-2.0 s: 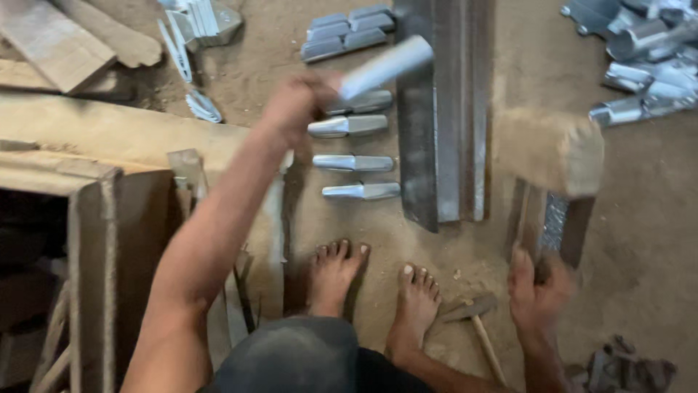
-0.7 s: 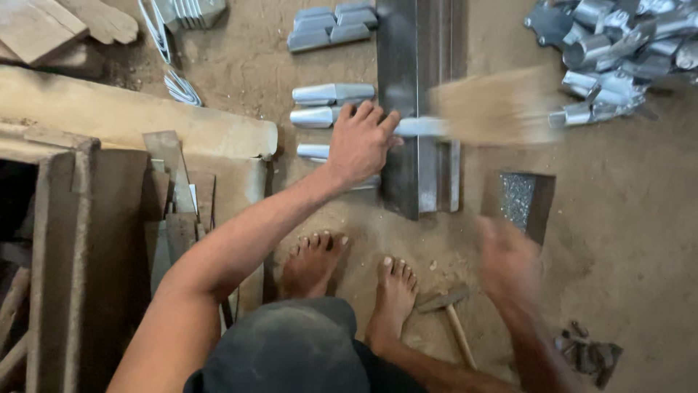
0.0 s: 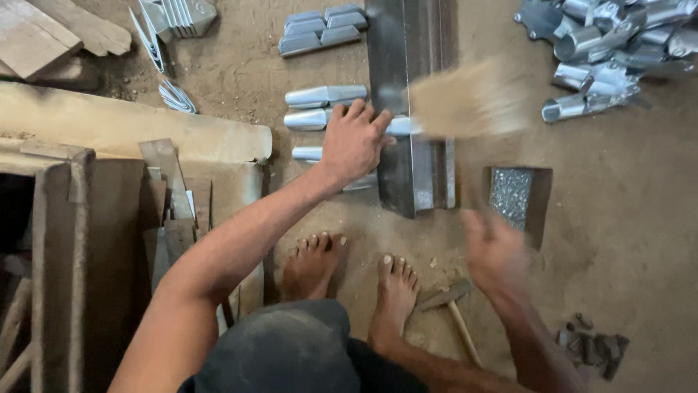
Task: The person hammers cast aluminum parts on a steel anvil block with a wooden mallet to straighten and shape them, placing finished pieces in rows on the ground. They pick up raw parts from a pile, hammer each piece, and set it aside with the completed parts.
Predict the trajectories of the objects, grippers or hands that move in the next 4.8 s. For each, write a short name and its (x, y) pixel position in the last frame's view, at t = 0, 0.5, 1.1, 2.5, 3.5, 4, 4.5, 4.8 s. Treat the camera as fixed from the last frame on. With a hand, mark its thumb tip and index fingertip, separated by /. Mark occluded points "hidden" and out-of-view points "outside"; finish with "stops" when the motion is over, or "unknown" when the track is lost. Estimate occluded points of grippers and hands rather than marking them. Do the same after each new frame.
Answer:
wooden mallet: (469, 107) (572, 136) (504, 169) (495, 136) (646, 179) (449, 126) (529, 165) (523, 165)
notched silver metal piece: (390, 126) (410, 130) (345, 210) stops
notched silver metal piece: (320, 40) (320, 40) (320, 40) (405, 132) (407, 132) (394, 132) (333, 74) (327, 73)
left hand: (391, 141)/(387, 117) (386, 150)/(382, 127) (317, 158)/(304, 136) (383, 153)/(369, 112) (389, 149)/(385, 124) (386, 146)/(386, 121) (322, 91)/(318, 67) (307, 44)/(283, 13)
right hand: (485, 225)/(488, 226) (499, 234)/(495, 236) (477, 249)/(480, 250) (487, 238)/(494, 231) (511, 243)/(507, 234) (479, 226)/(490, 226) (494, 250)/(485, 256) (489, 248)/(477, 253)

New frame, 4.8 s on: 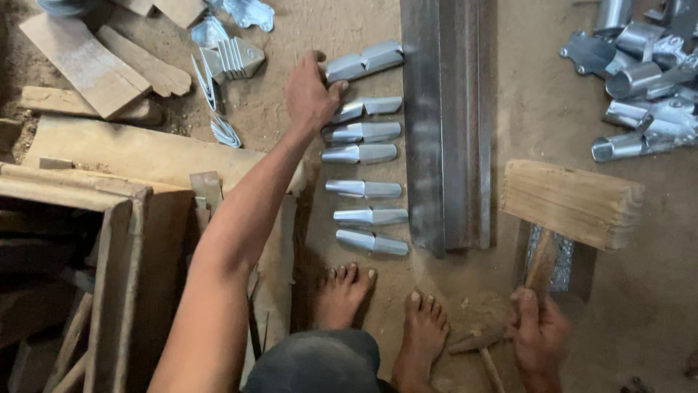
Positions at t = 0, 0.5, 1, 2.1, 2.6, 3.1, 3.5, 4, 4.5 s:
wooden mallet: (569, 207) (557, 209) (510, 150) outside (521, 167) (586, 197) (566, 204) (560, 183) (557, 157)
notched silver metal piece: (363, 62) (357, 70) (441, 158) (439, 159) (436, 157) (373, 81) (360, 88) stops
notched silver metal piece: (363, 54) (363, 54) (363, 54) (363, 54) (363, 54) (363, 54) (366, 54) (426, 87) (444, 164)
left hand: (346, 82)/(325, 55) (337, 79)/(330, 67) (410, 151)/(407, 147) (423, 171)/(418, 147) (421, 171)/(419, 148) (364, 97)/(360, 75) (353, 62)/(347, 54) (392, 89)/(393, 102) (423, 183)/(416, 150)
right hand: (527, 295)/(514, 298) (524, 293)/(514, 302) (511, 248)/(523, 235) (557, 290)/(549, 286) (520, 266)/(524, 273) (542, 288)/(529, 293) (533, 295)/(521, 300) (535, 281)/(537, 298) (548, 283)/(550, 279)

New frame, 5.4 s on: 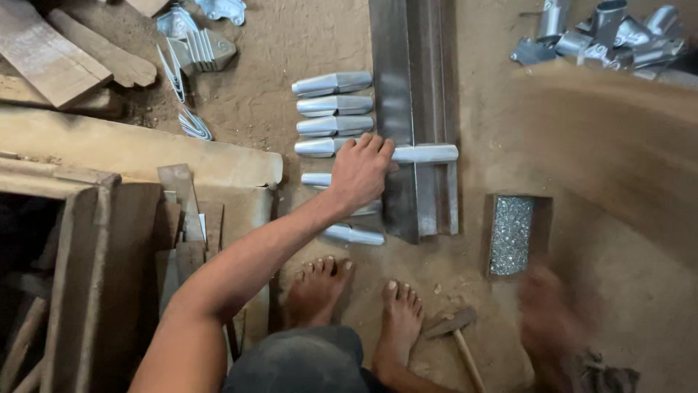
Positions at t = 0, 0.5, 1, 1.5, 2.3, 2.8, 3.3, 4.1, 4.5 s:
wooden mallet: (616, 153) (643, 315) (494, 169) (517, 336) (514, 352) stops
long steel rail anvil: (414, 118) (414, 118) (414, 118) (414, 118) (414, 118) (414, 118) (420, 43) (489, 73) (467, 84)
rusty tray of rivets: (518, 235) (518, 235) (518, 235) (518, 235) (522, 232) (583, 275) (583, 265) stops
notched silver metal piece: (412, 154) (413, 154) (410, 154) (323, 51) (314, 58) stops
left hand: (394, 167)/(388, 147) (394, 168)/(388, 147) (394, 170)/(388, 152) (308, 70)/(304, 49) (398, 257)/(397, 269) (403, 232)/(413, 227) (402, 217)/(414, 213) (461, 216)/(455, 207) (431, 222)/(427, 210)
right hand: (499, 265)/(514, 257) (492, 255)/(494, 255) (482, 269)/(486, 268) (391, 296)/(397, 287) (477, 243)/(542, 215) (512, 253)/(564, 234) (394, 212)/(455, 179) (487, 201)/(471, 197) (464, 209)/(448, 204)

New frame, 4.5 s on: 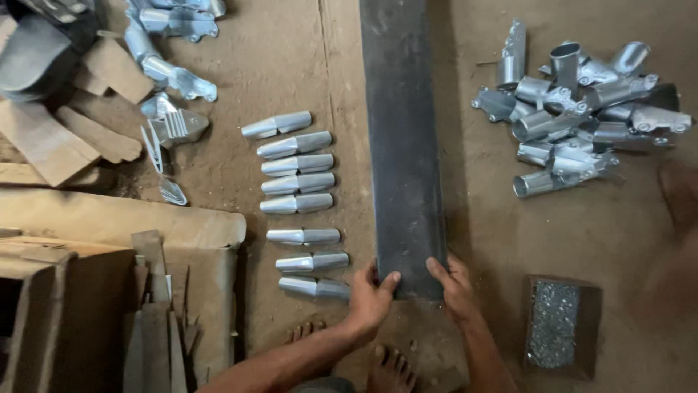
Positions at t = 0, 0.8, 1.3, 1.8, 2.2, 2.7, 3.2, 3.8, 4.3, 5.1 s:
wooden mallet: outside outside outside outside (577, 368) (435, 250) (449, 250) (490, 270) (452, 244) (476, 248)
long steel rail anvil: (401, 147) (405, 194) (403, 221) stops
notched silver metal piece: (315, 287) (315, 287) (322, 288) (334, 294) (406, 240) (410, 232) (412, 232) (392, 247) (393, 247) (385, 243)
left hand: (397, 275)/(396, 261) (403, 269)/(400, 255) (315, 300)/(327, 274) (331, 308)/(342, 281) (401, 253)/(403, 206) (395, 227)/(395, 227) (394, 225)/(392, 228) (382, 249)/(378, 256) (366, 242)/(374, 237) (357, 239)/(365, 234)
right hand: (432, 260)/(420, 253) (435, 250)/(427, 242) (521, 387)/(534, 381) outside outside (452, 345)/(468, 336) (458, 352)/(471, 354) (492, 370)/(493, 369) (482, 344)/(491, 341) (484, 344)/(498, 346)

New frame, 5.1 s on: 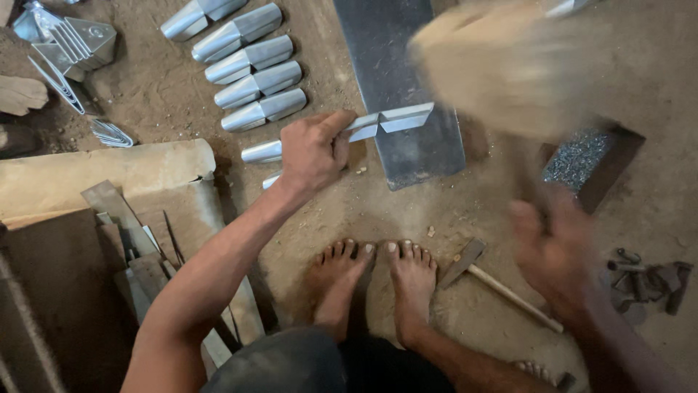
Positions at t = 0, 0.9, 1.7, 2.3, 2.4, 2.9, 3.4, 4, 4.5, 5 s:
wooden mallet: (504, 74) (470, 96) (525, 109) (562, 135) (460, 105) (433, 116) (465, 105) (593, 83) (462, 65) (566, 65)
notched silver metal piece: (380, 122) (372, 121) (376, 131) (379, 133) (375, 136) (386, 128) (381, 132) (379, 132) (377, 123) (374, 122)
left hand: (346, 130)/(354, 120) (341, 125)/(347, 116) (358, 139)/(351, 160) (361, 140)/(354, 159) (356, 142)/(349, 160) (365, 133)/(361, 149) (360, 136)/(352, 156) (352, 139)/(350, 133) (350, 129)/(344, 130) (344, 127)/(340, 127)
right hand: (513, 207)/(527, 206) (502, 207)/(516, 192) (506, 215)/(515, 202) (510, 219)/(522, 205) (504, 219)/(518, 206) (496, 227)/(503, 214) (507, 218)/(516, 206) (568, 242)/(573, 242) (500, 205)/(513, 201) (524, 203)/(536, 207)

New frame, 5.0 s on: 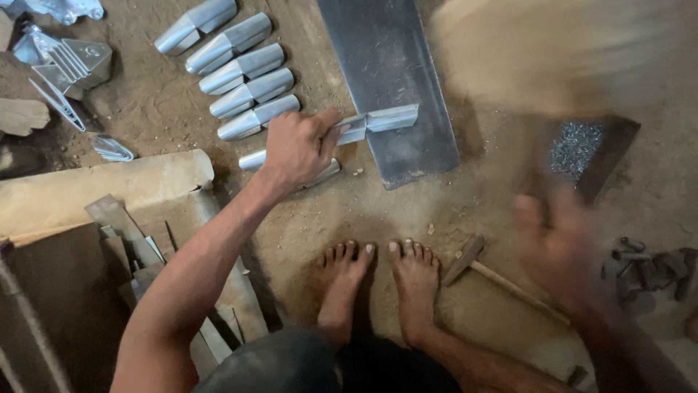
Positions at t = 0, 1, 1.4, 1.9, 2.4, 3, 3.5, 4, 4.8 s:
wooden mallet: (551, 57) (575, 52) (552, 74) (445, 65) (527, 58) (534, 73) (453, 79) (532, 86) (504, 86)
notched silver metal piece: (366, 123) (366, 117) (366, 122) (370, 123) (368, 121) (390, 138) (371, 128) (363, 126) (359, 127)
left hand: (337, 130)/(333, 130) (349, 128)/(346, 144) (347, 130)/(338, 152) (344, 130)/(337, 131) (341, 128)/(335, 129) (369, 155)/(390, 120) (348, 146)/(356, 129) (341, 142)/(349, 128) (335, 148)/(343, 132)
right hand: (519, 196)/(532, 200) (533, 211)/(537, 206) (503, 202)/(512, 194) (506, 215)/(518, 195) (510, 197)/(521, 195) (527, 222)/(521, 218) (508, 211)/(518, 205) (506, 204)/(516, 193) (506, 206)/(515, 195)

